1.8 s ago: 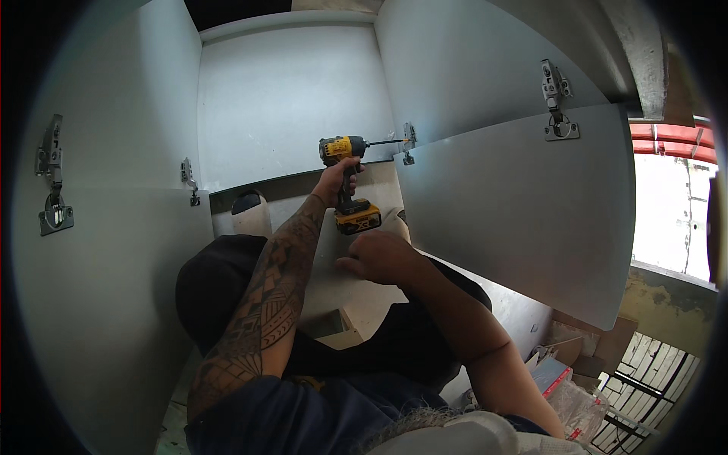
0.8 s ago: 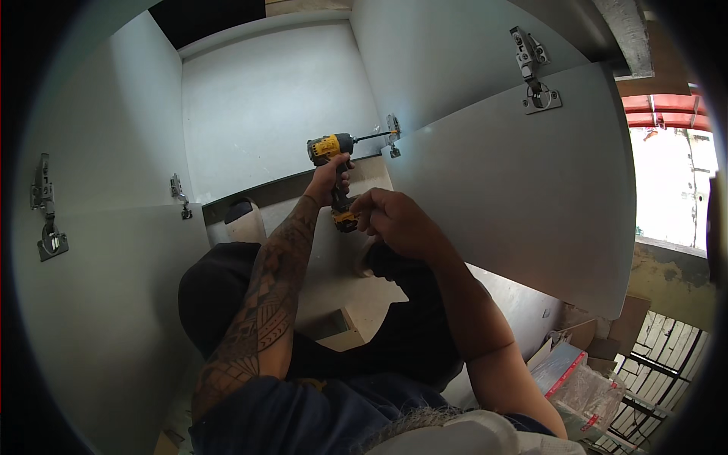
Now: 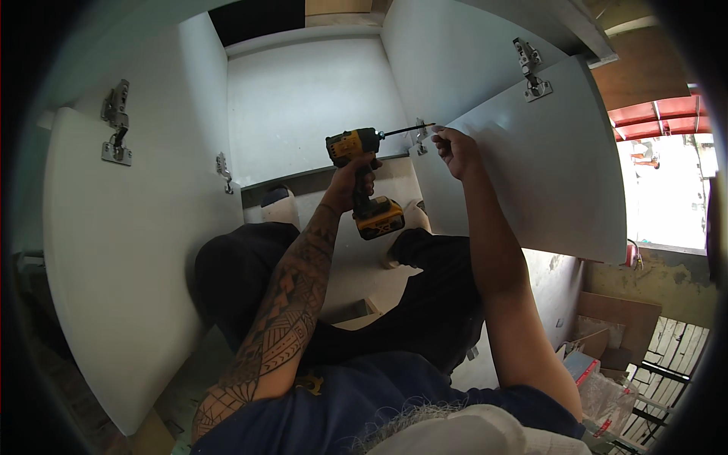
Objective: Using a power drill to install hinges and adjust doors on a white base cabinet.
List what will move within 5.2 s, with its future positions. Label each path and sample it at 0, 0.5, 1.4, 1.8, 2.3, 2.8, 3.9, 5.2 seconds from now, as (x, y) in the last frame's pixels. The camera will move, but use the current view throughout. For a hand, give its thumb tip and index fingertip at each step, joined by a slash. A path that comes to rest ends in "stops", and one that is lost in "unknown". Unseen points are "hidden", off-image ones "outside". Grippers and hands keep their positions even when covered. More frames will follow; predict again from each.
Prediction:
yellow and black cordless drill: (355, 157) (334, 166) (346, 163) (344, 167) (339, 167) (354, 160) stops
left hand: (370, 153)/(378, 162) (350, 158)/(360, 168) (361, 159)/(369, 167) (357, 161)/(369, 169) (349, 160)/(359, 168) (366, 152)/(372, 161) stops
right hand: (440, 128)/(434, 125) (421, 103)/(418, 105) (427, 108)/(424, 114) (420, 113)/(418, 118) (420, 123)/(418, 121) unknown

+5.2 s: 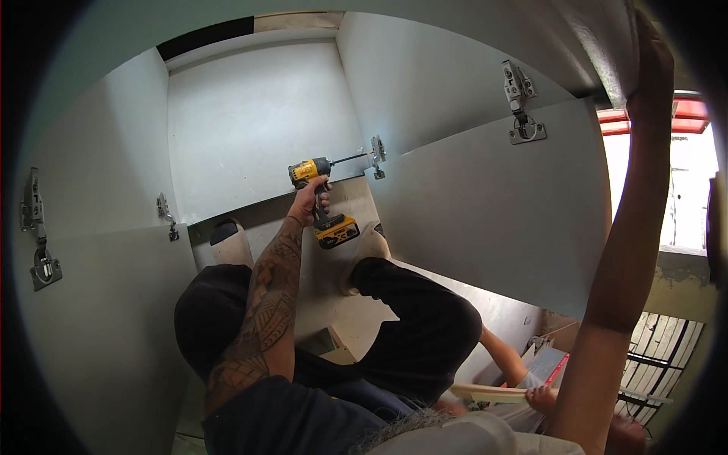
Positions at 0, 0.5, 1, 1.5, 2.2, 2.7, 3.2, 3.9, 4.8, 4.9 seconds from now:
yellow and black cordless drill: (312, 181) (306, 184) (313, 185) (315, 184) (318, 181) (286, 145) (337, 126) (298, 141) (312, 147) (317, 145)
left hand: (325, 173)/(329, 184) (319, 175)/(326, 184) (325, 178)/(332, 187) (328, 176)/(331, 188) (333, 172)/(338, 184) (311, 133)/(312, 147) (389, 129)/(383, 140) (354, 168)/(351, 167) (365, 171)/(364, 162) (371, 169)/(369, 161)

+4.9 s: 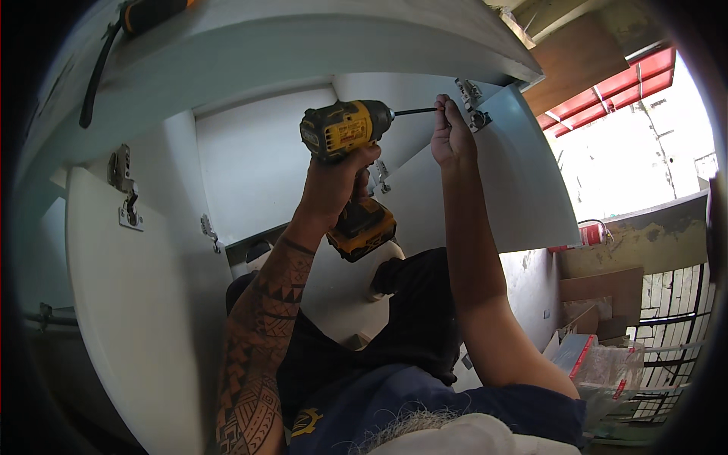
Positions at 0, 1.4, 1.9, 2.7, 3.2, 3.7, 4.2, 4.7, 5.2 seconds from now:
yellow and black cordless drill: (346, 141) (389, 124) (392, 121) (392, 122) (388, 124) (367, 148) (359, 145) stops
left hand: (377, 147)/(375, 149) (413, 129)/(413, 131) (416, 129)/(415, 133) (416, 124)/(412, 134) (411, 129)/(410, 135) (391, 160)/(393, 155) (385, 155)/(385, 151) (388, 155)/(383, 158) (384, 150)/(380, 155)
right hand: (448, 99)/(446, 96) (451, 95)/(462, 88) (455, 92)/(464, 88) (435, 213)/(432, 203) (444, 197)/(456, 176) (487, 127)/(484, 123) (484, 115)/(482, 110) (462, 109)/(465, 109) (461, 113)/(466, 111)

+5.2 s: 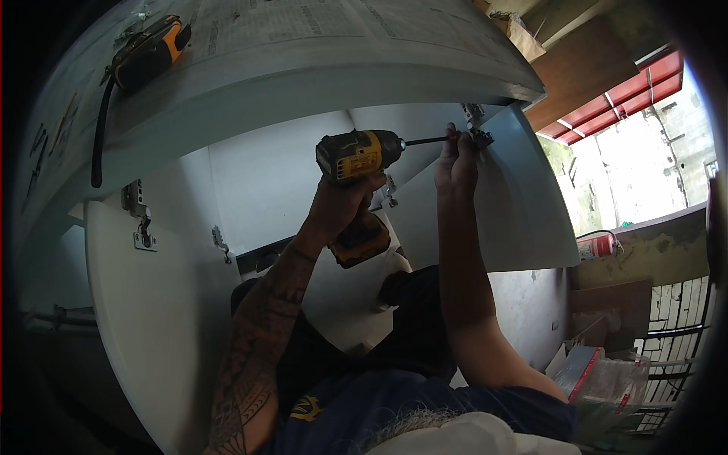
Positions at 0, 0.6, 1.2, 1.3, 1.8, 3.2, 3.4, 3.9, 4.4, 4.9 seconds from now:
yellow and black cordless drill: (358, 166) (370, 159) (388, 150) (392, 149) (393, 149) (337, 212) (336, 212) (337, 212) (337, 213) (332, 194)
white cabinet door: (500, 199) (500, 199) (500, 199) (500, 199) (500, 199) (486, 218) (487, 218) (487, 216) (485, 217) (484, 210)
left hand: (380, 175)/(378, 178) (392, 166)/(387, 174) (410, 156)/(406, 167) (414, 155)/(408, 165) (415, 154)/(413, 158) (348, 207)/(351, 215) (348, 207)/(351, 215) (349, 207)/(352, 215) (349, 204)/(353, 213) (347, 187)/(352, 194)
right hand: (463, 131)/(469, 128) (461, 120)/(452, 118) (468, 120)/(462, 114) (468, 124)/(464, 117) (527, 217)/(530, 208) (550, 285)/(568, 281) (553, 284)/(570, 281) (553, 282)/(570, 280) (551, 281)/(566, 280) (534, 271)/(552, 270)

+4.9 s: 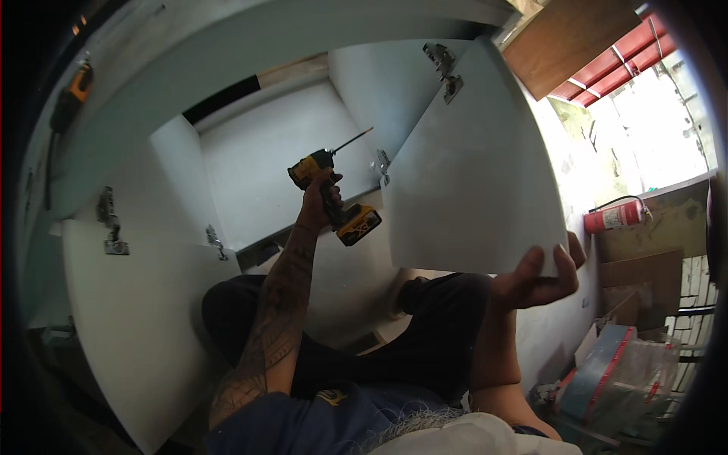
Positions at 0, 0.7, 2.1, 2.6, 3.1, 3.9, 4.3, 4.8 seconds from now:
yellow and black cordless drill: (316, 177) (326, 107) (271, 133) (225, 354) (346, 307) (415, 298) (421, 288) (424, 288)
white cabinet door: (475, 173) (459, 181) (422, 173) (385, 141) (363, 134) stops
white cabinet door: (142, 324) (142, 324) (142, 324) (142, 324) (142, 324) (154, 319) (202, 252) (196, 228)
left hand: (330, 167)/(339, 174) (356, 108)/(361, 117) (302, 131)/(309, 134) (262, 339)/(254, 319) (368, 309)/(357, 276) (133, 385)/(108, 376) (237, 258)/(161, 200) (232, 165)/(177, 109)
right hand: (538, 246)/(563, 244) (477, 232)/(505, 233) (393, 239)/(414, 208) (321, 182)/(354, 91) (410, 272)/(340, 260) (449, 257)/(434, 252) (452, 252)/(439, 251) (457, 251)/(447, 254)

